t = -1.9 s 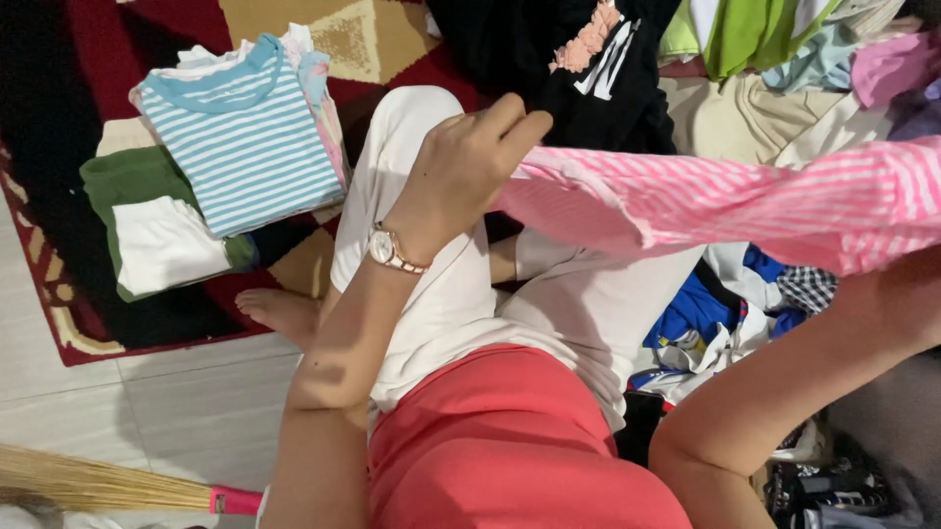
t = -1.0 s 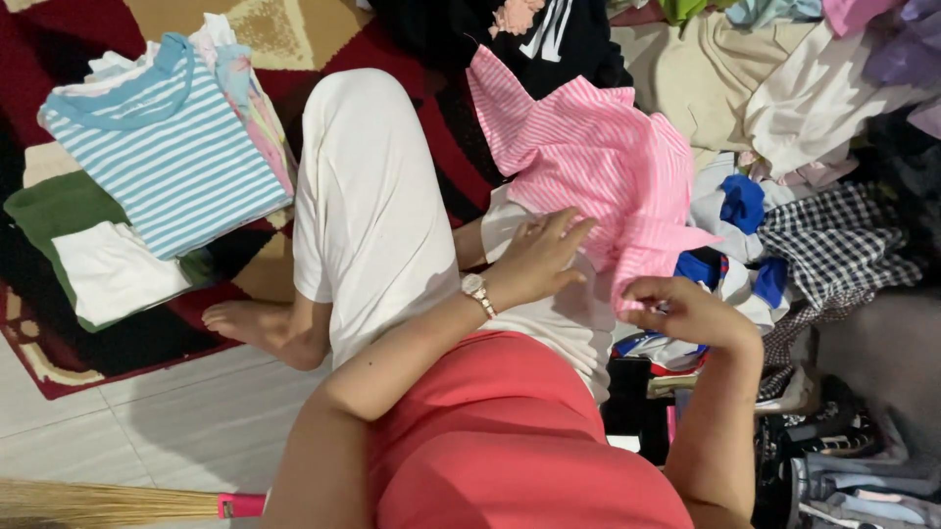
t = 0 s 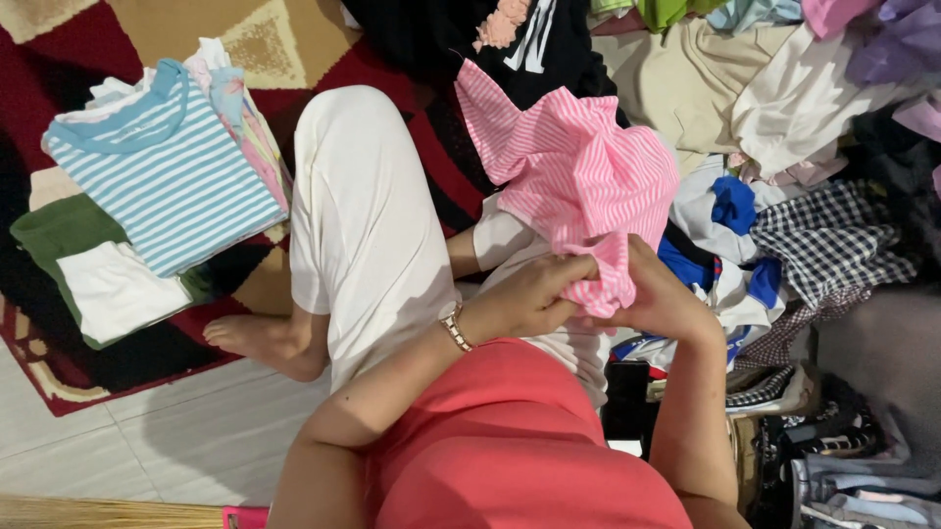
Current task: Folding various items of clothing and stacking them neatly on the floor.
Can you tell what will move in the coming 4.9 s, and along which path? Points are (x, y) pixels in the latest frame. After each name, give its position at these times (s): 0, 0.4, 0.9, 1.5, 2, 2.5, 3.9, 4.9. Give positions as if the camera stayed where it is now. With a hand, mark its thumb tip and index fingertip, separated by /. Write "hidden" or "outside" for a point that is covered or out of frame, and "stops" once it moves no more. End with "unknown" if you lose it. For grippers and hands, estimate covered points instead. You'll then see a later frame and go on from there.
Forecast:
pink and white striped shirt: (585, 179) (574, 175) (567, 181) (568, 183) (661, 101) (600, 246) (601, 163) (479, 224)
left hand: (577, 303)/(589, 294) (534, 256)/(545, 257) (565, 280)/(560, 276) (526, 275)/(529, 276) (462, 97)/(499, 11) (421, 320)/(458, 322) (406, 124)/(380, 74) (351, 278)/(335, 252)
right hand: (580, 326)/(579, 246) (614, 251)/(611, 244) (531, 293)/(587, 255) (654, 203)/(655, 195) (882, 101)/(917, 76) (825, 358)/(767, 335) (807, 122)/(766, 101) (608, 272)/(594, 277)

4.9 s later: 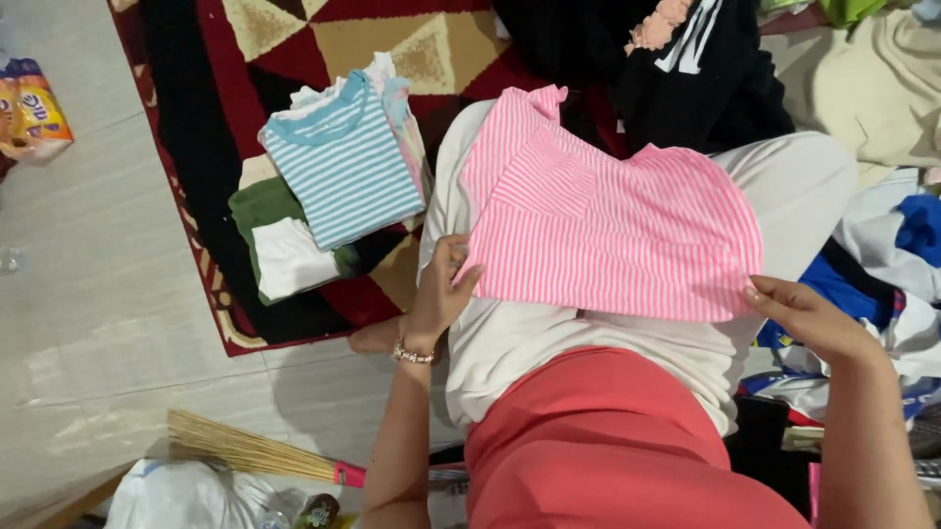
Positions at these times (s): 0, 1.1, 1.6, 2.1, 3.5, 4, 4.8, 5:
pink and white striped shirt: (606, 228) (589, 246) (594, 234) (590, 229) (584, 281) (585, 253) (588, 239) (587, 242)
left hand: (480, 266)/(468, 242) (454, 301)/(443, 286) (587, 169)/(600, 143) (558, 160)/(556, 132) (468, 190)/(456, 184) (457, 185)/(454, 188) (485, 313)/(505, 286) (474, 335)/(499, 312)
right hand: (746, 292)/(727, 296) (732, 327)/(755, 339) (592, 176)/(593, 153) (622, 167)/(641, 159) (687, 236)/(703, 222) (717, 172)/(750, 194) (572, 308)/(558, 270) (556, 323)/(555, 306)

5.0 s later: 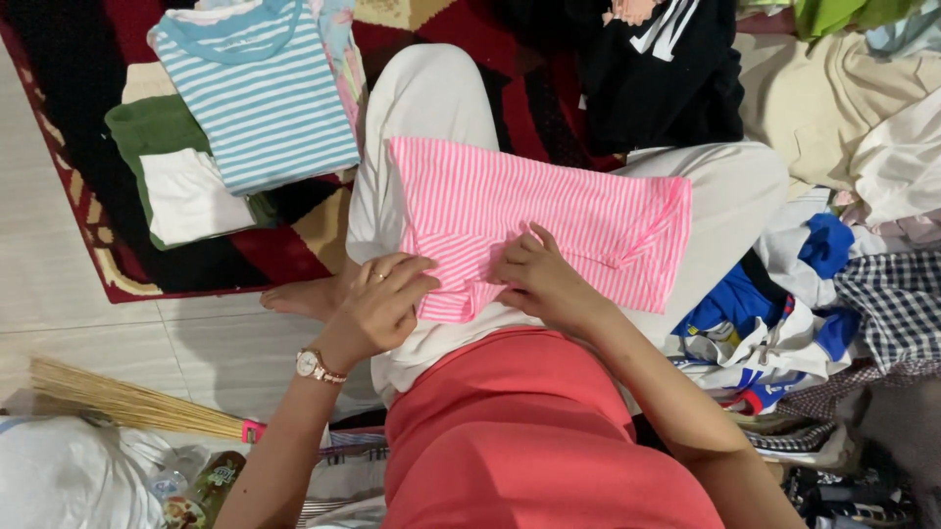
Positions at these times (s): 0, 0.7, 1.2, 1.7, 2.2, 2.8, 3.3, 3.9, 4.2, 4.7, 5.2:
pink and white striped shirt: (537, 220) (542, 216) (538, 218) (537, 221) (533, 219) (508, 215) (472, 214) (455, 201) (450, 213) (447, 209) (458, 212)
left hand: (407, 307)/(437, 285) (456, 276)/(450, 246) (434, 229)/(409, 207) (479, 216)/(462, 181) (487, 229)/(469, 184) (502, 240)/(489, 195) (411, 204)/(422, 176) (389, 212)/(393, 199) (326, 252)/(329, 202) (516, 296)/(521, 252) (469, 247)/(451, 212)
right hand: (495, 302)/(496, 283) (494, 215)/(503, 226) (591, 221)/(630, 184) (635, 221)/(685, 216) (641, 219)/(658, 227) (582, 208)/(588, 179) (505, 187)/(496, 156) (409, 247)/(394, 201) (534, 160)/(529, 145) (490, 141)/(509, 167) (488, 190)/(493, 175)

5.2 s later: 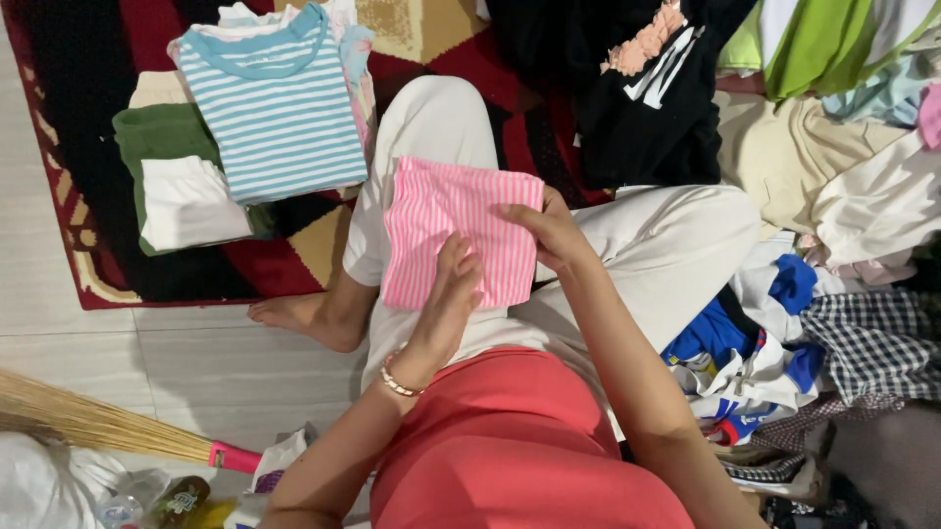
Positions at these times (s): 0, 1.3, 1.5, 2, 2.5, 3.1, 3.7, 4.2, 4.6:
pink and white striped shirt: (463, 232) (424, 235) (379, 213) (259, 83) (280, 102) (293, 114) (290, 115) (278, 123) (279, 119)
left hand: (474, 265)/(455, 232) (378, 278)/(373, 232) (339, 251)/(338, 215) (205, 127)/(203, 99) (224, 130)/(224, 103) (240, 143)/(236, 116) (239, 144)/(233, 127) (255, 127)/(200, 90) (283, 115)/(245, 78)
right hand: (492, 213)/(496, 201) (459, 228)/(455, 187) (393, 203)/(384, 164) (307, 88)/(309, 54) (332, 109)/(320, 67) (346, 122)/(341, 82) (352, 122)/(353, 82) (378, 214)/(367, 171) (398, 220)/(390, 187)

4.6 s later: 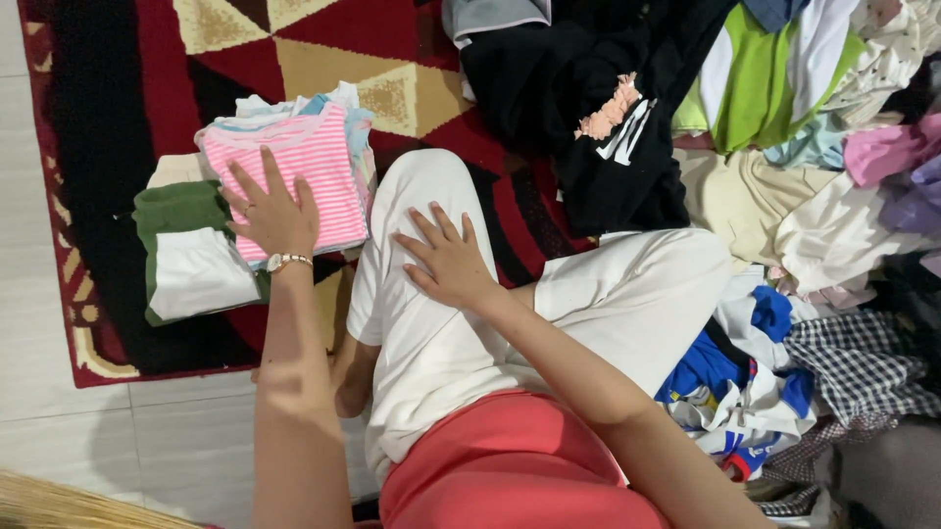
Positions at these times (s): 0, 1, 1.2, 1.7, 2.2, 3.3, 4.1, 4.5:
black shirt with white letter print: (625, 144) (625, 144) (625, 144) (620, 180) (653, 241) (563, 273) (601, 269) (652, 236)
left hand: (296, 180)/(262, 149) (501, 230)/(493, 200) (498, 231)/(492, 208) (500, 224)/(496, 195) (606, 304)/(603, 254) (566, 226)/(563, 253) (579, 257)/(588, 236) (603, 196)/(617, 210)
right hand: (405, 267)/(396, 238) (577, 238)/(580, 212) (616, 198)/(640, 175) (604, 247)/(611, 233) (666, 319)/(671, 266) (596, 298)/(596, 297) (639, 271)/(628, 279) (753, 224)/(755, 216)

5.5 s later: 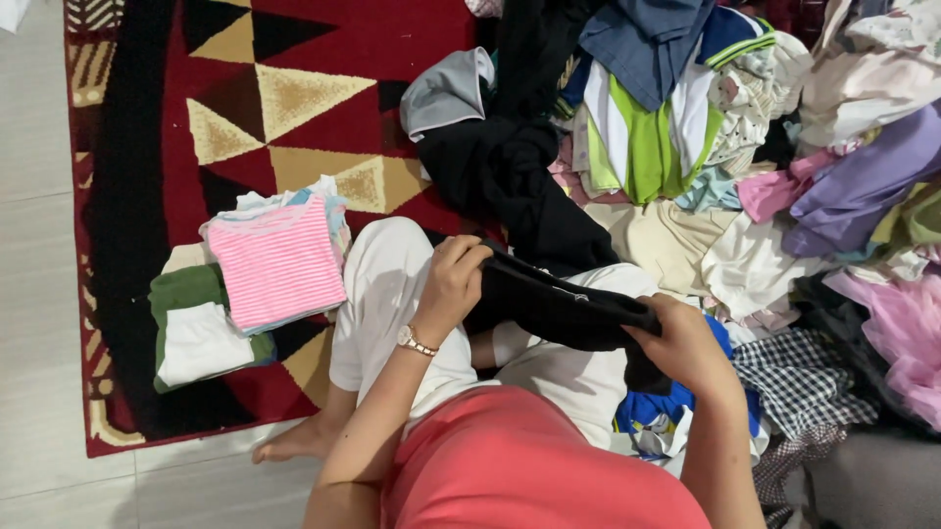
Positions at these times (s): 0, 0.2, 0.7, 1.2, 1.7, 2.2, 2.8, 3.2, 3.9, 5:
black shirt with white letter print: (556, 306) (568, 299) (562, 316) (613, 279) (798, 379) (723, 340) (583, 288) (549, 262) (576, 261) (505, 341)
left hand: (469, 259)/(490, 255) (475, 271)/(500, 262) (408, 271)/(431, 259) (433, 272)/(468, 245) (589, 396)/(635, 409) (524, 339)/(537, 328) (472, 281)/(492, 299) (415, 244)/(432, 226) (437, 241)/(446, 260) (346, 355)/(357, 344)
right hand: (625, 333)/(627, 311) (653, 308)/(653, 299) (648, 349)/(652, 322) (721, 258)/(734, 231) (679, 249)/(698, 219) (637, 252)/(666, 210) (518, 328)/(526, 277) (663, 334)/(663, 311) (726, 303)/(723, 290) (662, 361)/(649, 347)

